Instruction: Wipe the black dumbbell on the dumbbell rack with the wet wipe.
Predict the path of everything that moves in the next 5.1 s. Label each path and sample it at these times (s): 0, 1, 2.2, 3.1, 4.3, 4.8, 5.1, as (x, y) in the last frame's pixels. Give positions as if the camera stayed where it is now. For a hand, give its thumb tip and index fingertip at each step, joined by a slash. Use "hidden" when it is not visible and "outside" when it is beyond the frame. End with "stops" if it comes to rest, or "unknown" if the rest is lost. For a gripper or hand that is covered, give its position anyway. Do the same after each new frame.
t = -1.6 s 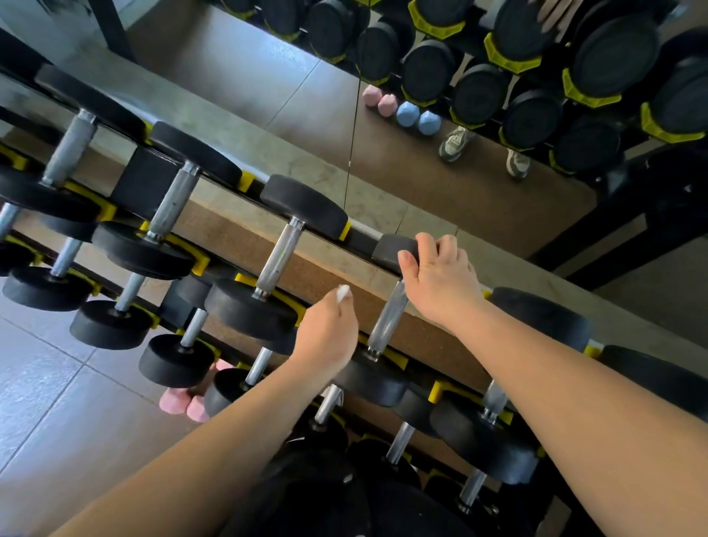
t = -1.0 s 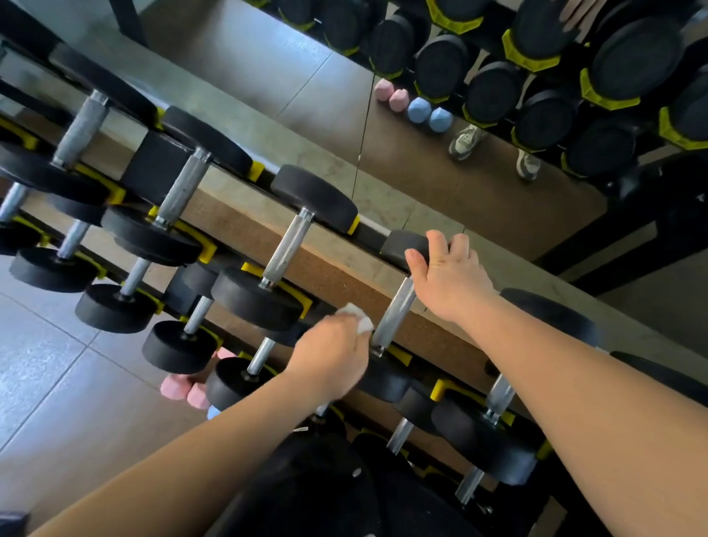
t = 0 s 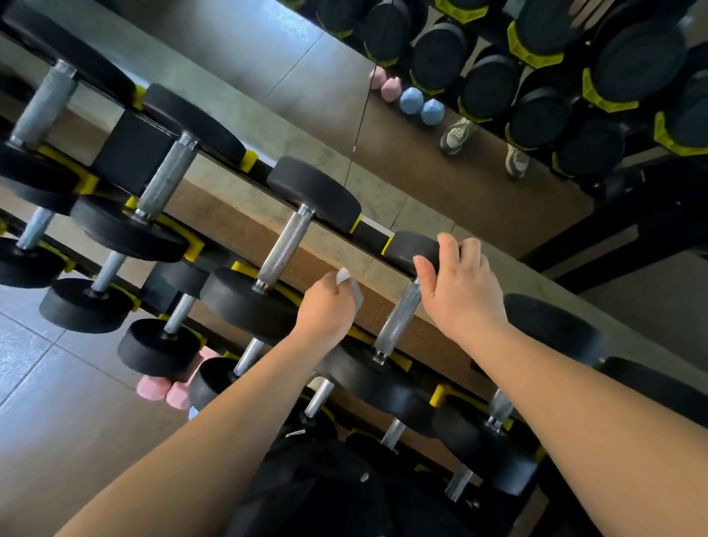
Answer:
white wet wipe: (350, 286) (386, 311) (362, 315) (395, 311) (376, 296) (364, 294) (383, 280)
left hand: (347, 273)/(350, 281) (386, 303)/(387, 316) (341, 308)/(347, 320) (383, 302)/(388, 318) (383, 311)/(381, 323) (356, 291)/(352, 304) (387, 308)/(394, 297)

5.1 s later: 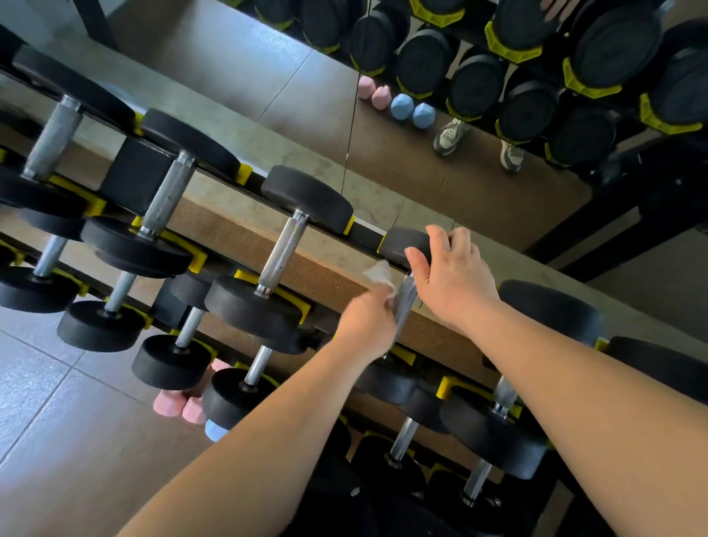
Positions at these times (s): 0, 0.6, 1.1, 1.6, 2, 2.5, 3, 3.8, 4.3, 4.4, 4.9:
white wet wipe: (379, 276) (382, 342) (425, 391) (425, 329) (434, 292) (416, 313) (416, 288) (401, 299) (416, 299) (388, 293) (422, 326)
left hand: (384, 302)/(392, 292) (359, 345)/(362, 361) (398, 361)/(404, 359) (374, 286)/(377, 287) (365, 265)/(373, 231) (365, 312)/(378, 278) (353, 318)/(345, 334) (364, 308)/(369, 299) (374, 311)/(380, 303) (370, 313)/(378, 308) (385, 303)/(388, 314)
right hand: (413, 249)/(430, 232) (417, 334)/(402, 287) (449, 378)/(464, 387) (482, 321)/(468, 305) (410, 283)/(423, 268) (388, 333)/(390, 312) (380, 310)/(393, 289) (405, 318)/(407, 307) (413, 303)/(428, 290) (394, 303)/(419, 280) (433, 323)/(433, 310)

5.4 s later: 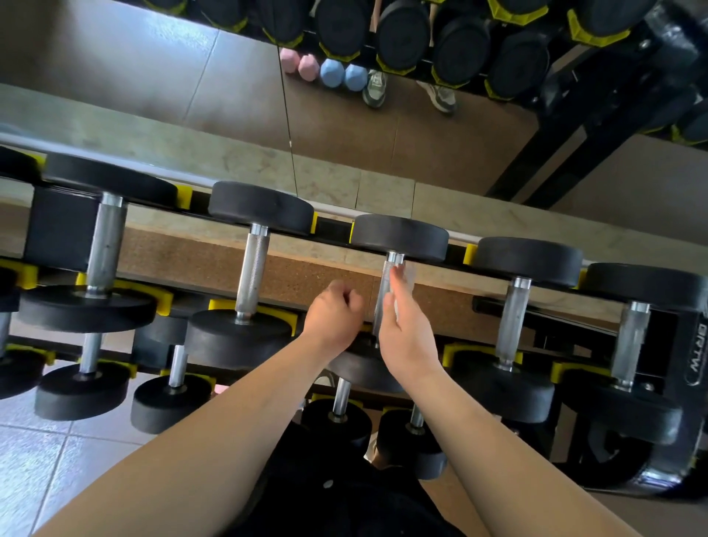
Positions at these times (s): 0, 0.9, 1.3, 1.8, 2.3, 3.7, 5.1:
white wet wipe: (405, 277) (387, 313) (370, 311) (382, 281) hidden (380, 320) (368, 306)
left hand: (353, 292)/(354, 299) (353, 316)/(340, 281) (356, 299)/(361, 295) (386, 284)/(397, 275) (367, 306)/(376, 313) (374, 281)/(386, 292) (359, 315)/(361, 322)
right hand: (388, 296)/(395, 261) (359, 304)/(362, 280) (396, 292)/(389, 287) (422, 259)/(406, 214) (429, 262)/(405, 210) (428, 264)/(404, 211) (427, 268)/(404, 212)

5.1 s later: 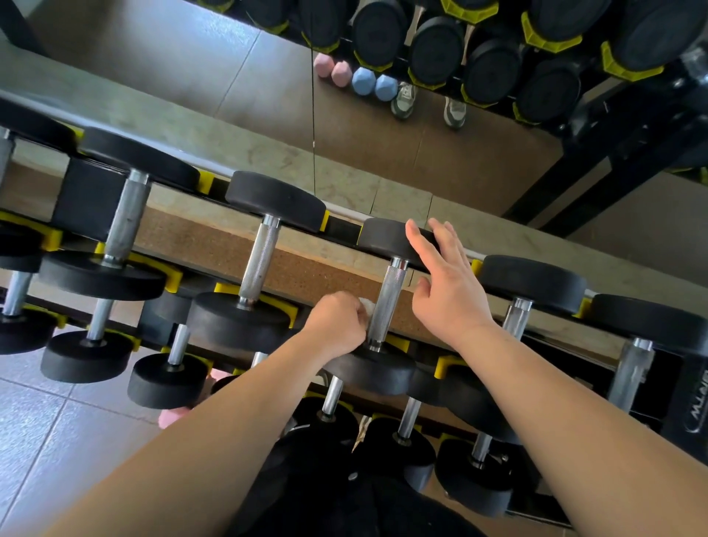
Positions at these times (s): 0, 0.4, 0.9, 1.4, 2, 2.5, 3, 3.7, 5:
white wet wipe: (366, 307) (364, 299) (350, 312) (341, 347) (273, 403) (71, 392) (76, 338) (217, 229) (255, 242)
left hand: (357, 315)/(358, 322) (358, 301)/(365, 308) (339, 305)/(345, 317) (328, 341)/(348, 342) (235, 382)/(266, 377) (55, 388)/(49, 336) (63, 328)/(100, 318) (196, 225)/(209, 212) (250, 238)/(262, 232)
right hand: (427, 276)/(411, 218) (426, 279)/(412, 218) (419, 285)/(411, 229) (346, 332)/(339, 330) (295, 388)/(287, 382) (35, 357)/(81, 329) (114, 298)/(107, 293) (249, 157)/(264, 185) (256, 159)/(265, 186)

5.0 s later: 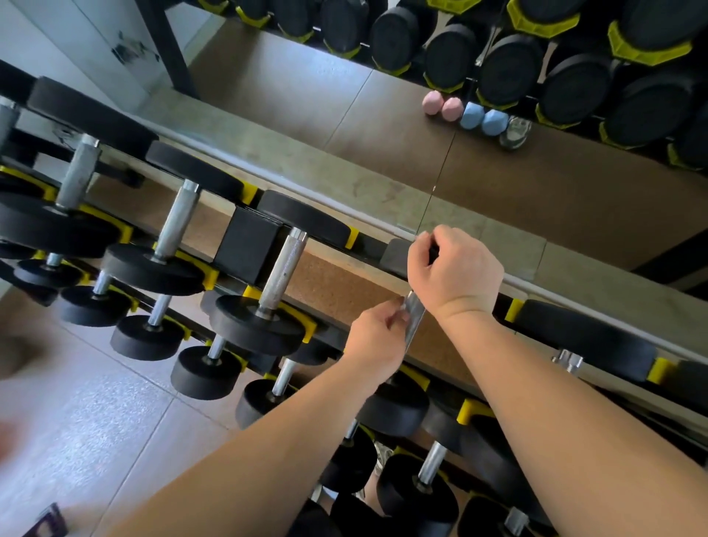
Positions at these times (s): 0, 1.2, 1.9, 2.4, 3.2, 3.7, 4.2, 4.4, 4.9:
white wet wipe: (403, 311) (400, 320) (405, 298) (395, 296) (395, 308) (407, 304) (365, 270) (403, 288) (373, 284)
left hand: (400, 308)/(408, 299) (393, 311)/(404, 306) (398, 309)/(409, 288) (383, 313)/(393, 294) (388, 328)/(402, 307) (401, 319)/(405, 292) (355, 295)/(364, 266) (400, 309)/(407, 286) (372, 317)/(378, 277)

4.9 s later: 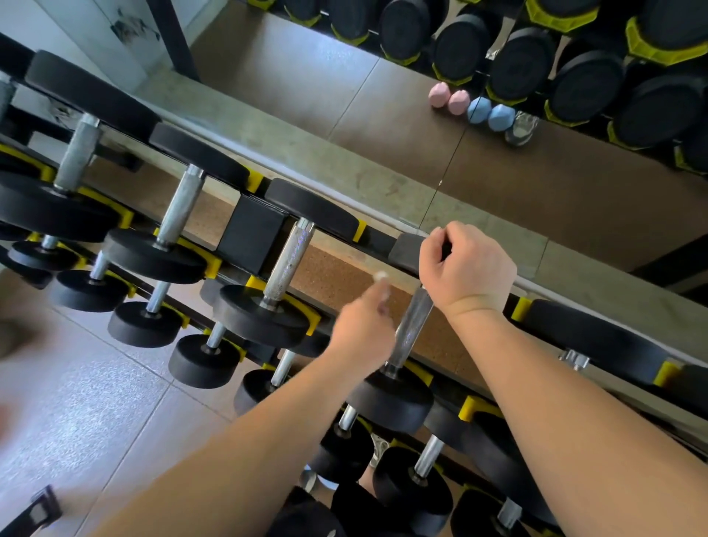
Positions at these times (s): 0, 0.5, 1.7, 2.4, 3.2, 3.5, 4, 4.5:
white wet wipe: (381, 279) (357, 281) hidden (407, 304) (366, 308) (379, 339) (425, 378) (434, 302)
left hand: (379, 313)/(386, 271) (341, 306)/(359, 276) (398, 307)/(415, 307) (401, 303)/(412, 311) (351, 297)/(353, 295) (362, 327)/(374, 326) (406, 349)/(424, 347) (389, 396)/(375, 343)
right hand: (444, 231)/(447, 259) (444, 231)/(447, 261) (445, 231)/(447, 259) (444, 231)/(447, 259) (445, 231)/(447, 260) (438, 230)/(439, 232) (416, 360)/(415, 336) (427, 302)/(435, 289)

